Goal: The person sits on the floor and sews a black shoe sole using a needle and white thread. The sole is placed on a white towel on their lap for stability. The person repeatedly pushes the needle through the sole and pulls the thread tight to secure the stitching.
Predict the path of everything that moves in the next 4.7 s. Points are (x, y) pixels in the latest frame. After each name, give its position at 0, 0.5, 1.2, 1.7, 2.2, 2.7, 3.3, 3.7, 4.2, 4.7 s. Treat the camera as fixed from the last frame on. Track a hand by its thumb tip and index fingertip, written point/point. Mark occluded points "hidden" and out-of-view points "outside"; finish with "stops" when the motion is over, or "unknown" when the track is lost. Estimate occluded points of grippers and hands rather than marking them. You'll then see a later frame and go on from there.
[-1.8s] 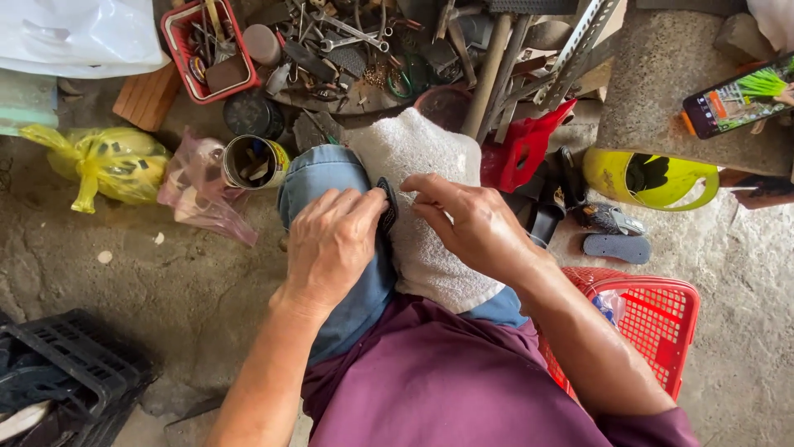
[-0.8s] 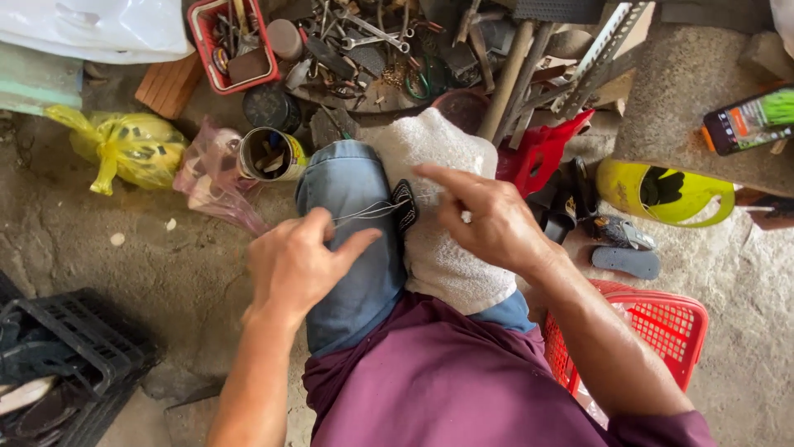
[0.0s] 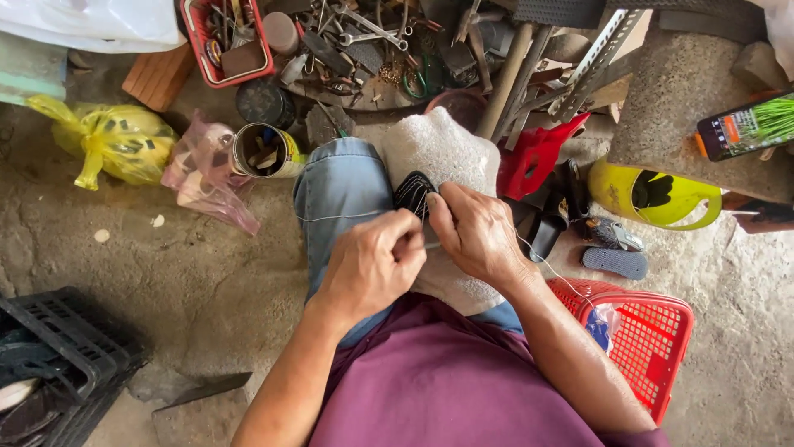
black shoe sole with white stitching: (414, 196) (423, 191) (416, 211) (416, 211) (416, 211) (416, 211) (416, 211) (409, 208) (416, 198) (442, 218)
sewing needle (awl): (429, 246) (419, 205) hidden hidden hidden hidden (404, 213) (395, 250) (418, 240) (344, 233)
white thread: (360, 215) (320, 223) (397, 207) (407, 211) (407, 211) (407, 211) (438, 202) (340, 222) (339, 224) (450, 179)
left hand: (426, 238)/(421, 243) (412, 195)/(412, 192) (247, 246)/(235, 224) (349, 219)/(325, 195) (345, 223)/(325, 204) (340, 221)/(329, 215) (393, 232)/(398, 228) (395, 235)/(409, 222) (408, 226)/(423, 211) (344, 242)/(352, 222)
right hand: (431, 200)/(449, 221) (436, 197)/(456, 215) (500, 184)/(501, 201) (778, 143)/outside outside (564, 171)/(580, 142) (461, 201)/(468, 212) (520, 194)/(514, 243) (429, 217)/(449, 217) (479, 190)/(500, 217)

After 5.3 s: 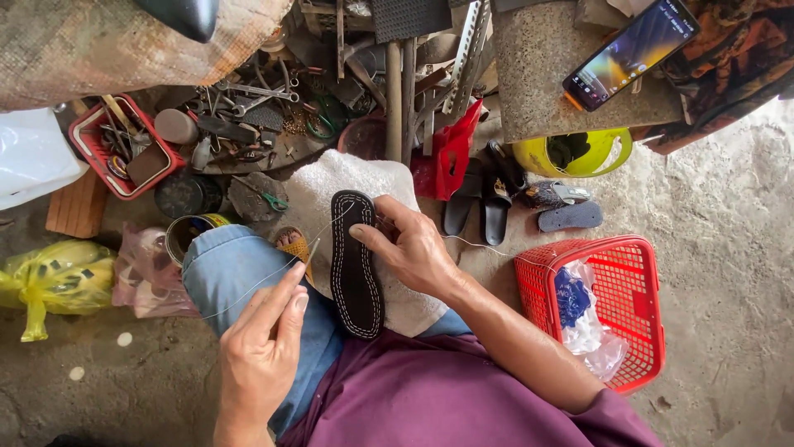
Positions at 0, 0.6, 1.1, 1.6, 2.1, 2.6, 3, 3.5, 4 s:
black shoe sole with white stitching: (355, 263) (359, 266) (359, 265) (359, 265) (317, 264) (301, 231) (306, 242) (308, 284) (308, 284)
sewing needle (awl): (310, 255) (341, 231) (353, 219) (354, 219) (299, 226) hidden hidden hidden hidden
white thread: (335, 220) (335, 220) (335, 220) (335, 220) (335, 220) (335, 220) (335, 220) (315, 236) (292, 246)
left hand: (301, 302)/(301, 269) (326, 273)/(330, 239) (334, 263)/(343, 225) (335, 262)/(344, 224) (272, 275)/(290, 228) (268, 262)/(296, 227) (278, 255)/(305, 225) (269, 263)/(282, 238) (267, 254)/(270, 245)
right hand: (356, 228)/(380, 231) (361, 232)/(388, 239) (359, 233)/(393, 239) (358, 233)/(395, 238) (312, 239)/(337, 239) (305, 243)/(323, 239) (310, 243)/(326, 234) (346, 208)/(345, 223) (313, 261)/(312, 253)

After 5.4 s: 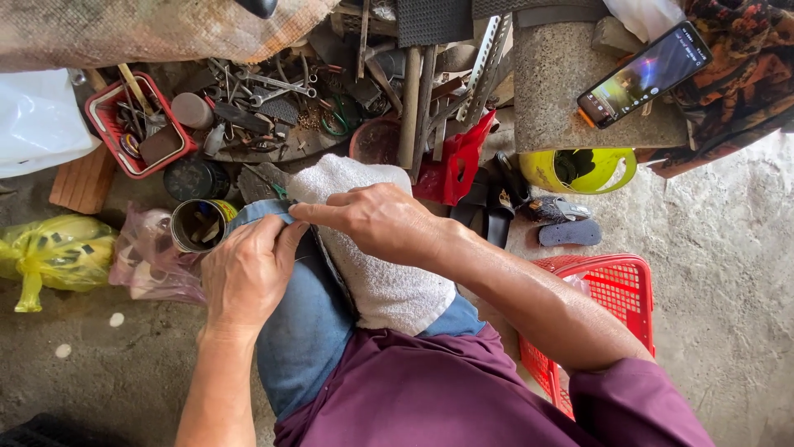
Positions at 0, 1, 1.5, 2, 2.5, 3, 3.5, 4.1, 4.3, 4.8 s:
black shoe sole with white stitching: (333, 267) (319, 260) (322, 245) (332, 254) (336, 250) (329, 253) (330, 232) (326, 223) (335, 220) (343, 242)
sewing needle (awl): hidden (242, 265) (275, 243) (306, 222) (291, 258) (316, 262) (337, 265) (338, 261) (343, 255) (325, 217)
white thread: hidden (312, 209) (470, 266) (495, 267) (309, 222) (266, 244) (218, 272) (190, 270) stops
left hand: (302, 223)/(285, 244) (280, 246)/(272, 261) (309, 236)/(316, 232) (302, 224)/(296, 239) (285, 281)/(290, 298) (168, 306)/(148, 286) (339, 248)/(346, 228) (329, 250)/(343, 226) (331, 246)/(348, 221) (314, 262)/(323, 224)
right hand: (341, 209)/(290, 208) (366, 207)/(360, 167) (310, 217)/(337, 224) (324, 207)/(337, 228) (339, 210)/(362, 221) (333, 213)/(359, 225) (358, 211)/(372, 227) (348, 232)/(348, 202) (358, 230)/(366, 221) (362, 219)/(365, 211)

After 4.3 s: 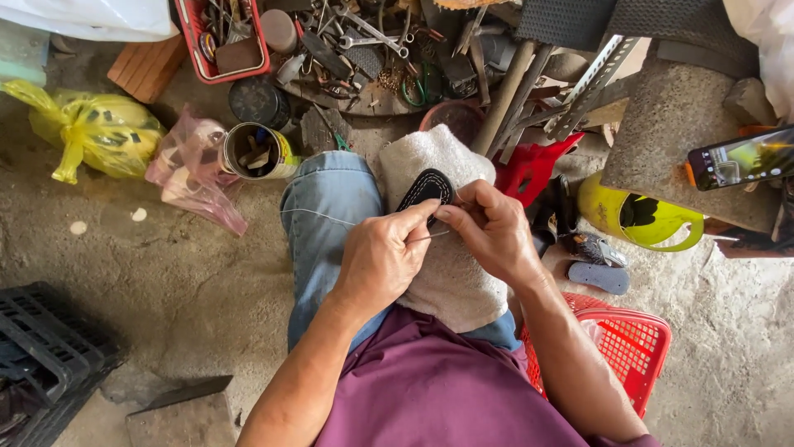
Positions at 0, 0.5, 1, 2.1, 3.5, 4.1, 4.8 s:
black shoe sole with white stitching: (424, 199) (422, 223) (423, 223) (422, 224) (414, 237) (414, 237) (416, 247)
sewing needle (awl): (426, 237) (430, 195) (436, 197) hidden hidden hidden hidden
white thread: (323, 216) (323, 216) (323, 216) (624, 290) (626, 252) (590, 257) hidden
left hand: (417, 225)/(441, 205) (403, 237)/(426, 202) (404, 231)/(433, 204) (405, 210)/(437, 195) (392, 199)/(390, 195) (391, 196)/(390, 196) (395, 200)/(355, 215)
right hand: (442, 216)/(452, 209) (452, 207)/(455, 199) (455, 206)/(459, 201) (436, 202)/(450, 205) (439, 210)/(428, 203) (420, 196)/(415, 182) (438, 197)/(390, 172)

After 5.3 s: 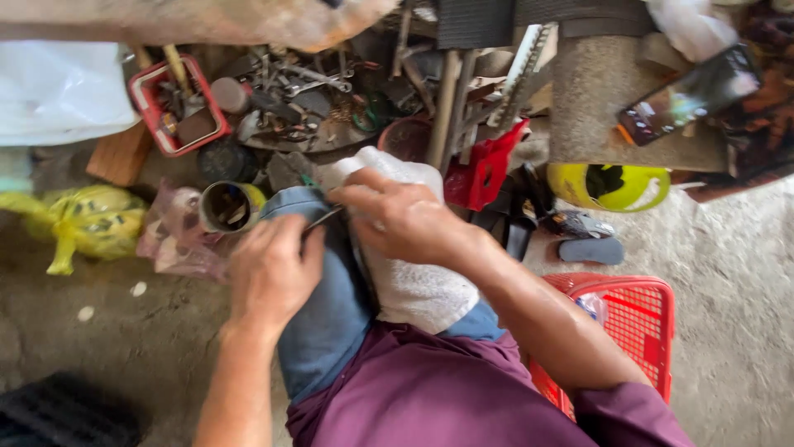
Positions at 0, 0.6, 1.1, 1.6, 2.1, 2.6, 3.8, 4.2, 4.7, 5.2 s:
black shoe sole with white stitching: (362, 261) (354, 245) (357, 248) (355, 255) stops
sewing needle (awl): (323, 219) hidden hidden hidden (325, 247) (323, 248) hidden hidden hidden hidden
white thread: hidden (355, 200) (348, 203) (330, 220) (327, 232) (311, 242) (329, 225) stops
left hand: (320, 229)/(305, 236) (328, 219)/(329, 225) (335, 216)/(336, 214) (311, 233)/(310, 225) (330, 244)/(327, 254) (316, 264)/(308, 294) (141, 350)/(127, 336) (241, 297)/(228, 280) (228, 322)/(217, 308) (237, 314)/(228, 299)
right hand: (358, 222)/(337, 197) (375, 207)/(355, 184) (366, 213)/(354, 188) (381, 220)/(369, 213) (335, 218)/(352, 222) (337, 216)/(358, 234) (420, 208)/(428, 186) (569, 125)/(595, 98) (697, 106)/(762, 65) (648, 116)/(649, 82)

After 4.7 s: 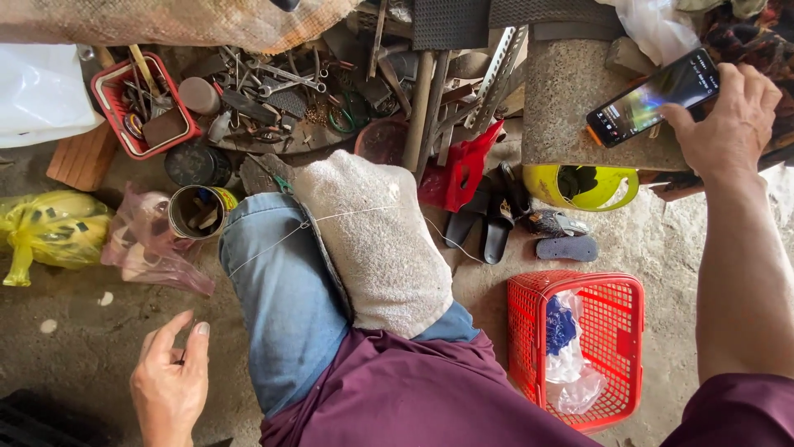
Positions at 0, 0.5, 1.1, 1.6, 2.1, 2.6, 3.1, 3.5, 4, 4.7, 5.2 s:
black shoe sole with white stitching: (326, 261) (326, 261) (326, 261) (340, 277) (330, 265) (345, 236) (344, 233) (318, 290) (384, 287) (485, 251) (488, 251)
sewing needle (awl): hidden hidden hidden hidden (312, 251) hidden hidden hidden (324, 243) (386, 249) (407, 234)
white thread: (305, 225) (305, 225) (305, 225) (308, 222) (322, 233) (254, 258) (368, 212) (322, 218) (350, 225) (317, 247) (317, 247)
left hand: (202, 330)/(190, 316) (211, 321)/(201, 306) (258, 275)/(250, 258) (286, 249)/(275, 219) (306, 247)/(314, 230) (331, 238)/(343, 229) (365, 252)/(328, 237) (293, 248)/(279, 292) (326, 263)/(340, 264) (366, 297)/(374, 256) (382, 278)/(398, 236)
right hand: (664, 105)/(724, 66) (619, 115)/(619, 82) (337, 242)/(349, 239) (310, 261)/(319, 216) (326, 250)/(340, 226) (377, 209)/(387, 212) (385, 215)/(394, 209) (381, 267)/(360, 229) (390, 296)/(374, 260) (473, 261)/(476, 292) (475, 258)/(477, 284)

